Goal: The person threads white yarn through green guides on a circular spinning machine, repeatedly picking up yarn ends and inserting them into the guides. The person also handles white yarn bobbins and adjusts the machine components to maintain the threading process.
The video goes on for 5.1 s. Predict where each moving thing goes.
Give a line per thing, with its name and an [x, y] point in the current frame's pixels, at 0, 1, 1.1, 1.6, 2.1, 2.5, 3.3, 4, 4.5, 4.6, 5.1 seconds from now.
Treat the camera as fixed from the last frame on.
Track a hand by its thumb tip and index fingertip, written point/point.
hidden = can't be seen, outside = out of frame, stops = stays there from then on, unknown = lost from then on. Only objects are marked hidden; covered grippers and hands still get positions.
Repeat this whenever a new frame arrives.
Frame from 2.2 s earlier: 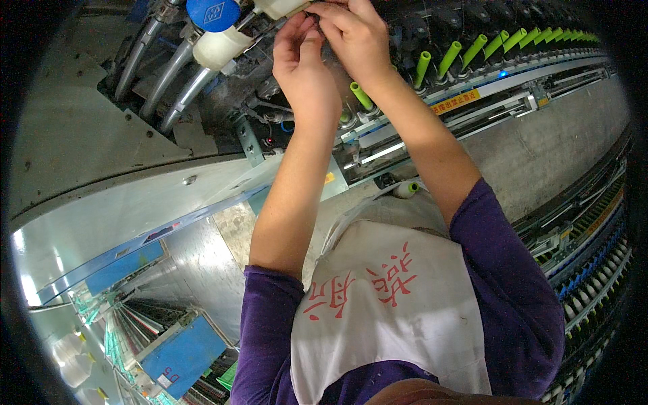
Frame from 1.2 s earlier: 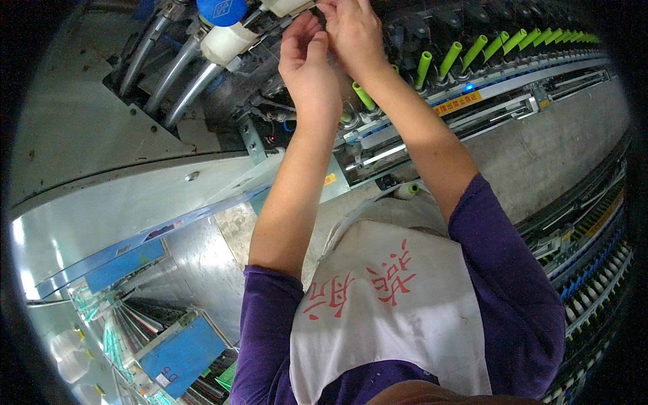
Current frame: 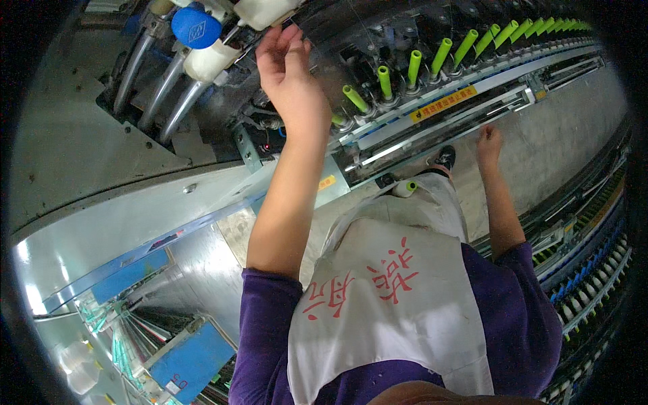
left hand: [295, 44]/[278, 29] [339, 170]/[336, 162] [357, 169]/[353, 160] [366, 202]/[362, 196] [351, 204]/[350, 195] [349, 203]/[347, 194] [349, 206]/[347, 196] [342, 213]/[342, 202] [343, 213]/[342, 203] [343, 217]/[341, 206] [350, 210]/[350, 197]
right hand: [481, 127]/[483, 128] [485, 81]/[479, 74] [496, 38]/[483, 22] outside outside outside outside outside outside outside outside

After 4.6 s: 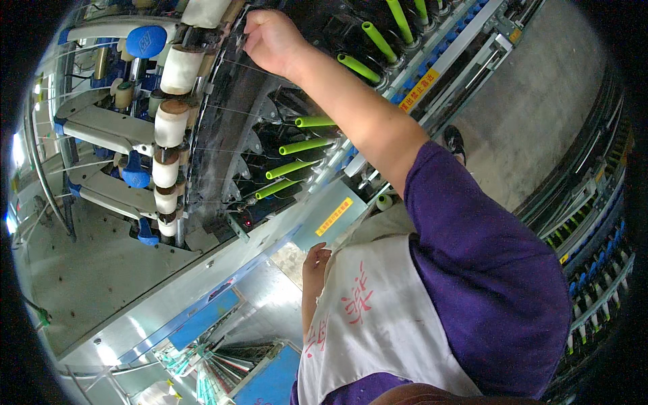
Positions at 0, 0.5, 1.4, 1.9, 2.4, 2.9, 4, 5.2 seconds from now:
left hand: [325, 255]/[323, 246] [327, 249]/[325, 238] [327, 241]/[325, 233] [328, 242]/[324, 234] [315, 260]/[313, 254] [343, 294]/[352, 273] [394, 243]/[407, 243] [352, 206]/[359, 200]
right hand: [241, 26]/[236, 19] [247, 28]/[239, 22] [240, 29]/[242, 28] [257, 38]/[257, 33] [455, 143]/[458, 135] [459, 136]/[455, 132] [348, 63]/[352, 59] [335, 55]/[343, 43]

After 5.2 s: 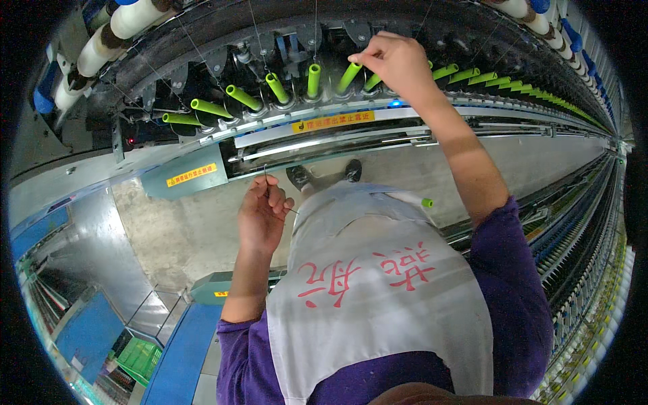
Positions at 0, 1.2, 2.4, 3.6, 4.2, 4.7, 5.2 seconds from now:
left hand: [261, 184]/[272, 183] [355, 71]/[365, 75] [322, 135]/[332, 136] [318, 82]/[330, 80] outside [343, 2]/[356, 2] [336, 3]/[349, 2]
right hand: [357, 57]/[371, 55] [364, 97]/[346, 96] [358, 57]/[372, 57] [368, 134]/[361, 118] [364, 31]/[337, 26] [358, 73]/[348, 58] [355, 77]/[351, 53]

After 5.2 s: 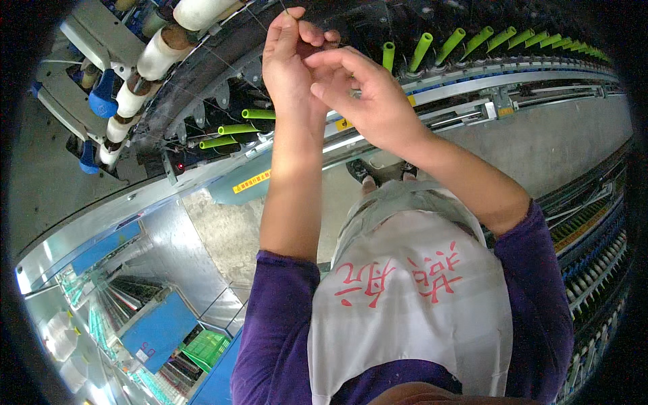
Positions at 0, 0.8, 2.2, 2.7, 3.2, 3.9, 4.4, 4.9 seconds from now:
white yarn bobbin on green tube: hidden hidden [442, 204] [536, 196] [549, 170] [541, 140] [616, 224] [547, 228]
left hand: [283, 19]/[297, 12] [253, 214]/[251, 208] [281, 267]/[292, 251] [354, 268]/[361, 253] [491, 190]/[474, 142] [504, 169]/[492, 129] [600, 246]/[595, 232] [530, 192]/[530, 187]
right hand: [319, 85]/[310, 63] outside [434, 200]/[440, 196] [527, 167]/[530, 169] [533, 128]/[521, 98] [566, 74]/[559, 79] [538, 114]/[531, 105] [441, 119]/[435, 120]

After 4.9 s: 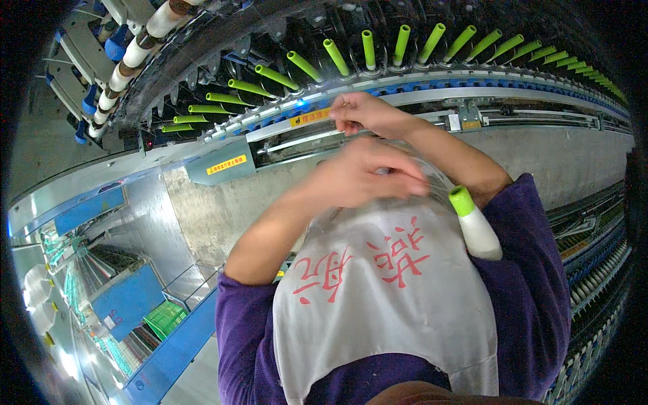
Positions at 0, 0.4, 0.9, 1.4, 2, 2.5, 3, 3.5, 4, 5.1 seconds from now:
left hand: [402, 193]/[407, 188] [278, 160]/[282, 159] [293, 188]/[285, 169] [278, 188]/[281, 186] [246, 200]/[249, 198] [250, 194]/[254, 191] [254, 191]/[257, 189] [259, 191]/[262, 187] [263, 170]/[266, 166] [296, 108]/[294, 96]
right hand: [334, 118]/[332, 120] [346, 180]/[337, 180] [312, 182]/[317, 181] [312, 18]/[302, 17] outside outside outside outside [286, 24]/[295, 20] [404, 75]/[396, 82]

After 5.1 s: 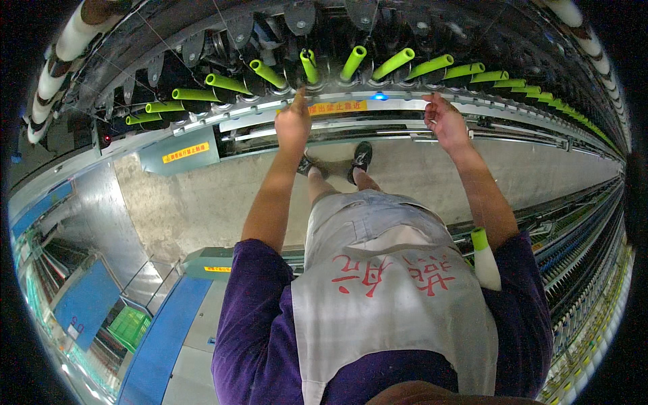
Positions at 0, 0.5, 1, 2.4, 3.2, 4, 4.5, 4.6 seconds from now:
left hand: [303, 104]/[303, 89] [305, 104]/[305, 86] [305, 102]/[304, 102] [324, 97]/[310, 81] [362, 174]/[364, 163] [438, 253]/[435, 247] [354, 152]/[354, 139] [403, 190]/[411, 173]
right hand: [438, 95]/[425, 98] [433, 102]/[421, 106] [437, 97]/[423, 100] [365, 152]/[366, 118] [302, 112]/[315, 116] [373, 99]/[362, 116] [374, 198]/[364, 195] [369, 183]/[362, 183]

